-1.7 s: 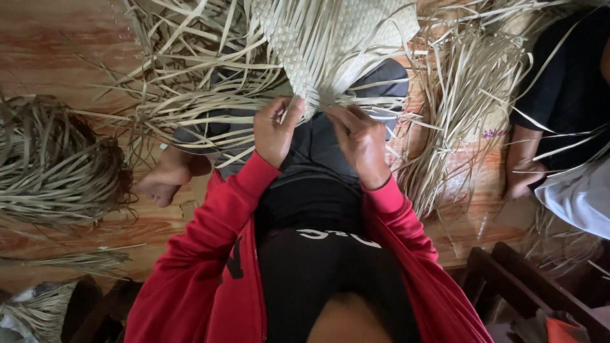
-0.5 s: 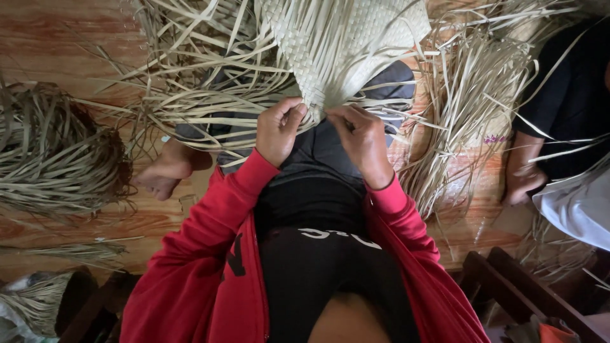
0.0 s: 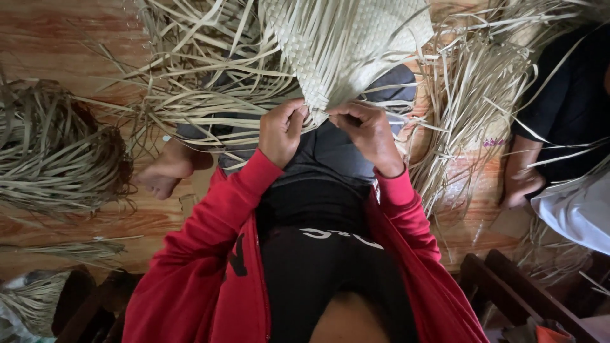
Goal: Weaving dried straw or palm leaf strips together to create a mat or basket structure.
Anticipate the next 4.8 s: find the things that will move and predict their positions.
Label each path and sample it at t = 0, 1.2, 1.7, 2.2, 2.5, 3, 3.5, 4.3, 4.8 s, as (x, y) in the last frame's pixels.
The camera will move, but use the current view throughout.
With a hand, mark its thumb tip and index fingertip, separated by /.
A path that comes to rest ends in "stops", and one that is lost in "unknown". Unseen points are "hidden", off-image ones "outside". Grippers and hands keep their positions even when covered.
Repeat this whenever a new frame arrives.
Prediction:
long palm leaf strip: hidden (296, 154) (239, 177) (330, 115) (308, 103) (302, 160) (290, 168) (288, 175) (298, 173)
left hand: (303, 108)/(309, 102) (320, 129)/(323, 130) (162, 250)/(130, 292) (292, 146)/(287, 144) (302, 124)/(301, 119) (300, 151)/(296, 148) (308, 115)/(307, 106) (310, 110)/(310, 103) (310, 109)/(309, 104)
right hand: (334, 118)/(330, 118) (328, 110)/(331, 106) (325, 111)/(328, 111) (328, 106)/(327, 102) (326, 107)/(333, 100) (317, 118)/(321, 123) (332, 113)/(340, 111) (328, 111)/(333, 107) (332, 114)/(336, 113)

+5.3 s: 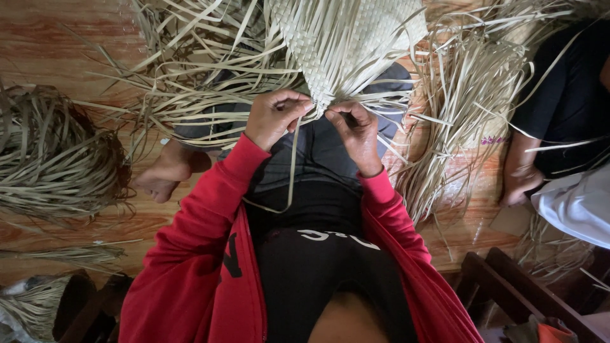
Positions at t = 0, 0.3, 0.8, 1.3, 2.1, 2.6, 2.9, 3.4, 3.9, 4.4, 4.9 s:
long palm leaf strip: (293, 171) (294, 172) (286, 170) (287, 171) (281, 168) hidden hidden hidden hidden hidden hidden
small metal blade tool: hidden hidden hidden hidden hidden hidden hidden hidden (328, 103) (333, 106) (337, 114)
left hand: (309, 108)/(307, 102) (311, 105)/(309, 98) (313, 105)/(302, 96) (315, 105)/(313, 103) (310, 112)/(303, 108) (304, 105)/(298, 101) (306, 107)/(299, 100) (300, 101)/(295, 96) (297, 100)/(291, 100) (303, 96)/(303, 90) (297, 95)/(300, 88)
right hand: (327, 114)/(331, 111) (326, 114)/(329, 112) (326, 116)/(330, 115) (324, 117)/(329, 115) (325, 117)/(322, 113) (368, 132)/(352, 120) (416, 153)/(409, 144) (431, 162)/(437, 142) (327, 106)/(335, 106) (321, 106)/(334, 102) (331, 117)/(339, 115)

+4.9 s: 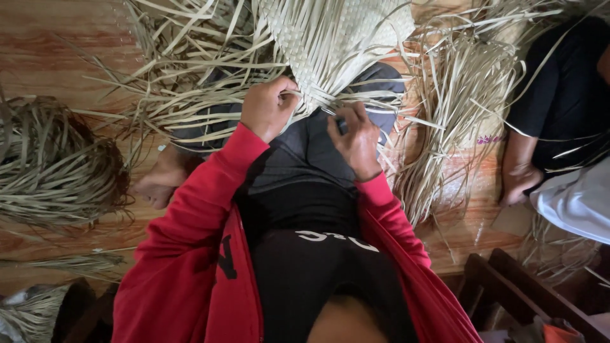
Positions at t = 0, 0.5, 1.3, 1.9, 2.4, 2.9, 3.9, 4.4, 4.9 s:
small metal blade tool: (334, 115) (356, 124) (375, 125) (337, 107) (325, 97) (327, 100) (319, 115) (317, 115) (316, 111)
left hand: (293, 97)/(296, 90) (291, 96)/(295, 91) (301, 101)/(299, 96) (285, 95)/(278, 80) (309, 111)/(299, 102) (295, 91)/(294, 90) (298, 90)/(287, 87) (292, 78)/(290, 85) (295, 95)/(287, 84)
right hand: (328, 118)/(335, 115) (345, 116)/(349, 118) (366, 129)/(370, 121) (319, 105)/(329, 104) (309, 103)/(315, 105) (309, 111)/(316, 108) (318, 112)/(315, 106) (317, 113)/(314, 107) (313, 110)/(313, 106)

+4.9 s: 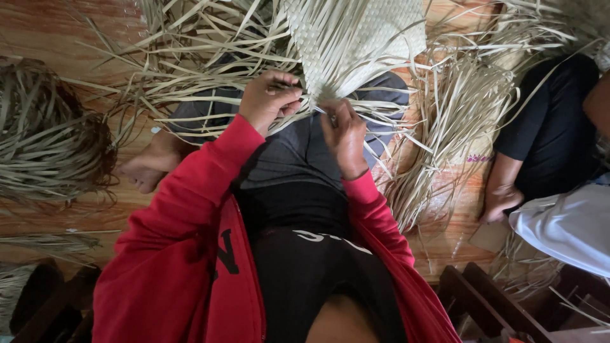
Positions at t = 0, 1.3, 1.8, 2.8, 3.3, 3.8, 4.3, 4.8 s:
small metal blade tool: (322, 111) (341, 107) (350, 128) (343, 103) (343, 106) (337, 102) (331, 106) (333, 107)
left hand: (302, 93)/(295, 81) (308, 104)/(302, 97) (313, 106)/(304, 99) (306, 99)/(302, 89) (315, 112)/(304, 99) (306, 98)/(294, 99) (292, 84)/(299, 86) (310, 95)/(291, 78)
right hand: (319, 110)/(320, 106) (321, 104)/(329, 103) (348, 117)/(347, 121) (320, 105)/(332, 103) (325, 110)/(335, 111) (316, 108)/(326, 108) (314, 109)/(321, 109) (315, 109)/(321, 110)

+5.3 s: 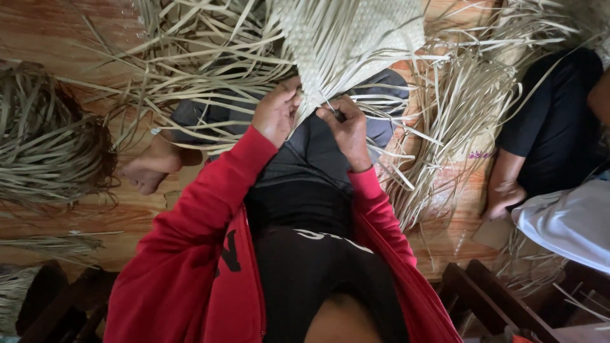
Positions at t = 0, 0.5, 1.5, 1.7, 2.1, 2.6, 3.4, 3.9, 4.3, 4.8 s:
woven palm leaf mat: (344, 45) (342, 46) (345, 41) (339, 46) (332, 47) (328, 45) (331, 40) stops
small metal blade tool: (334, 111) (333, 111) (342, 106) (340, 109) (355, 123) (356, 128) (359, 138) (339, 107) (310, 106) (306, 101)
left hand: (293, 90)/(299, 80) (294, 95)/(297, 92) (309, 103)/(296, 84) (312, 105)/(299, 87) (304, 100)/(297, 92) (299, 95)/(291, 87) (297, 82)/(297, 82) (302, 87)/(301, 95) (299, 89)/(298, 103) (301, 97)/(298, 102)
right hand: (314, 112)/(322, 112) (314, 113)/(321, 114) (326, 113)/(332, 114) (326, 113)/(331, 116) (340, 119)/(344, 123) (341, 124)/(346, 126) (346, 136)/(350, 135) (326, 108)/(330, 105) (313, 101)/(318, 97) (320, 96)/(325, 100)

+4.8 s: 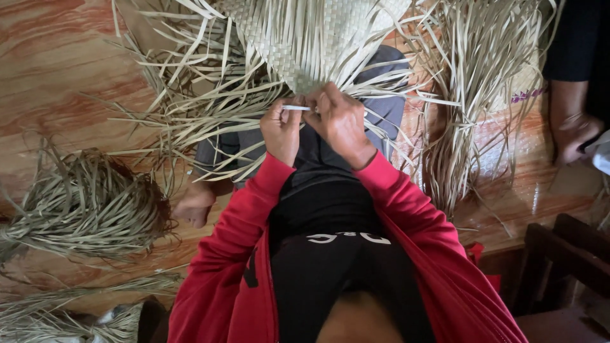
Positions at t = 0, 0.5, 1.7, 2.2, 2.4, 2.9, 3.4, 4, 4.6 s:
woven palm leaf mat: (309, 40) (310, 43) (306, 48) (305, 49) (304, 50) (310, 51) stops
small metal blade tool: (298, 109) (347, 98) hidden hidden hidden hidden hidden hidden hidden
right hand: (311, 99)/(315, 101) (335, 99)/(339, 91) (335, 110)/(323, 107) (327, 110)/(320, 109) (323, 110)/(317, 109) (325, 108)/(318, 107) (322, 111)/(313, 110) stops

